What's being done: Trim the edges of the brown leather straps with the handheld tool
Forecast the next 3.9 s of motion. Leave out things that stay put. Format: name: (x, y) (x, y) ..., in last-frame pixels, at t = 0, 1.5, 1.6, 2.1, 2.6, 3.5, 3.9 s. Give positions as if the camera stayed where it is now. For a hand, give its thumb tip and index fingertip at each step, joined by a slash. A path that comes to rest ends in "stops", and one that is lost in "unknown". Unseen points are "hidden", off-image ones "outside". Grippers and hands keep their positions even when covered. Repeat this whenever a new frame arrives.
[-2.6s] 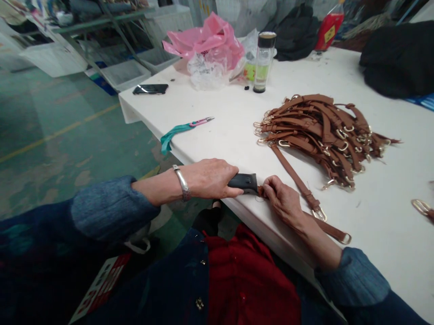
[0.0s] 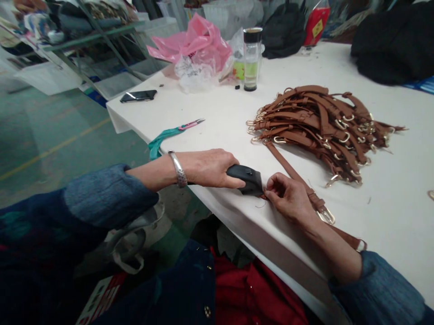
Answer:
black handheld trimmer: (239, 173) (238, 171) (228, 176) (235, 177) (248, 200) (261, 197) (251, 196)
brown leather strap: (311, 216) (305, 214) (306, 216) (306, 216) (307, 218) (297, 213) (294, 213)
left hand: (244, 186)/(230, 183) (242, 183)/(229, 180) (234, 187)/(222, 184) (241, 188)/(227, 184) (248, 218)/(236, 204) (259, 214)/(246, 198) (254, 213)/(240, 198)
right hand: (269, 193)/(269, 192) (266, 193)/(269, 192) (266, 193)/(268, 193) (271, 194)/(267, 194) (277, 199)/(265, 198) (280, 197)/(273, 172) (280, 197)/(273, 175)

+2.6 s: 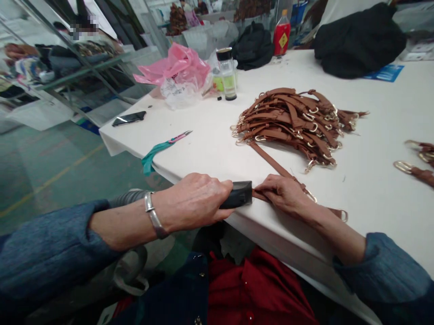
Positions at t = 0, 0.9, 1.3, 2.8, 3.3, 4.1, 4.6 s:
black handheld trimmer: (233, 194) (245, 189) (236, 190) (225, 172) (222, 173) (208, 185) (222, 182)
brown leather strap: (292, 204) (283, 201) (280, 202) (273, 201) (272, 198) (282, 211) (283, 212)
left hand: (234, 209)/(223, 200) (244, 204)/(232, 193) (239, 204)/(227, 193) (231, 180)/(219, 181) (227, 182)/(216, 183) (214, 194)/(204, 194) (228, 191)/(217, 192)
right hand: (263, 191)/(253, 193) (266, 189)/(257, 168) (267, 190)/(257, 171) (266, 192)/(256, 177) (259, 194)/(257, 193) (258, 204)/(254, 207) (258, 203)/(257, 204)

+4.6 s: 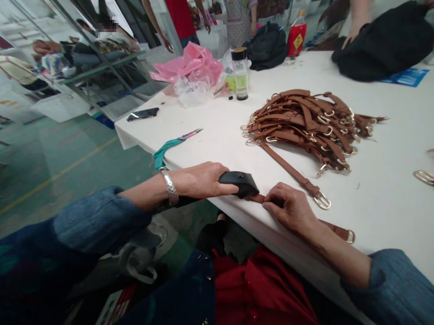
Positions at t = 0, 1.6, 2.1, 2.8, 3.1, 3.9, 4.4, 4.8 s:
black handheld trimmer: (233, 181) hidden hidden (230, 159) (262, 193) (272, 210) (276, 189) (285, 201)
brown leather strap: (293, 214) (270, 194) (267, 194) (268, 195) (298, 213) (259, 197) (264, 197) (263, 195)
right hand: (267, 203)/(266, 205) (258, 197)/(265, 188) (258, 198)/(264, 192) (287, 196)/(283, 187) (316, 225)/(312, 215) (310, 228)/(310, 204) stops

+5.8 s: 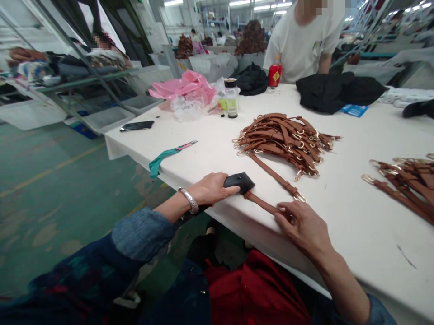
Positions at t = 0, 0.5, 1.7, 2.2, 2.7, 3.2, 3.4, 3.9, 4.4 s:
black handheld trimmer: (233, 182) (216, 181) hidden hidden (213, 190) (215, 191) (223, 193) (250, 195) (249, 194)
brown leather strap: (264, 205) (252, 198) (245, 192) (331, 168) hidden hidden hidden hidden hidden
brown leather strap: (275, 176) (275, 176) (275, 176) (275, 176) (275, 176) (258, 189) (258, 193) stops
left hand: (239, 188)/(229, 189) (223, 186)/(211, 190) unknown
right hand: (278, 214)/(278, 209) (255, 202)/(256, 201) (244, 196)/(243, 190) (332, 176)/(326, 171) unknown

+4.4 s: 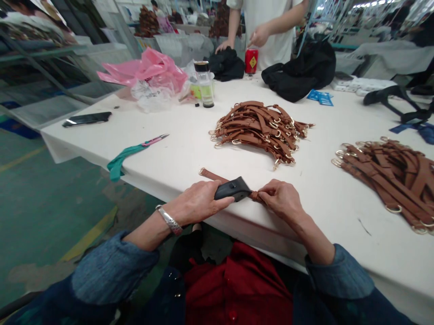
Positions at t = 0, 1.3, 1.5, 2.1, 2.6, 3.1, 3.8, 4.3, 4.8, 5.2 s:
black handheld trimmer: (227, 190) (224, 190) (229, 186) (243, 180) (236, 181) (237, 181) (240, 181) (219, 189) stops
brown leather strap: (236, 188) (240, 196) stops
left hand: (232, 199)/(228, 193) (232, 199)/(219, 197) (236, 196)/(223, 195) (252, 191)/(234, 193) (245, 190)/(228, 191) (247, 191)/(231, 191) (251, 192)/(233, 193) (227, 197)/(215, 198) stops
right hand: (259, 192)/(258, 196) (260, 199)/(260, 195) (262, 206)/(260, 201) (264, 207)/(265, 190) (262, 207)/(264, 189) (262, 207)/(264, 190) (263, 206)/(264, 191) (261, 201)/(261, 201) (259, 201)/(266, 201) (275, 185)/(274, 190)

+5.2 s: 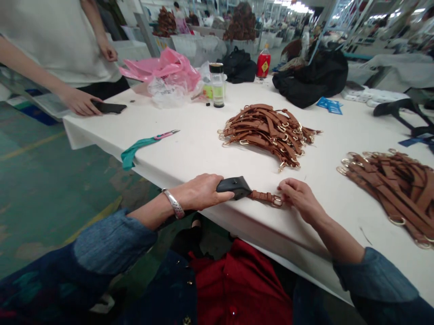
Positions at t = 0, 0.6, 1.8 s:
black handheld trimmer: (227, 186) (226, 186) (212, 179)
brown leather strap: (245, 193) (245, 193) (266, 196)
left hand: (235, 195)/(222, 195) (233, 195)/(221, 196) (219, 187)/(204, 187)
right hand: (279, 186)/(277, 192) (272, 201)/(265, 187) (244, 193)/(241, 191)

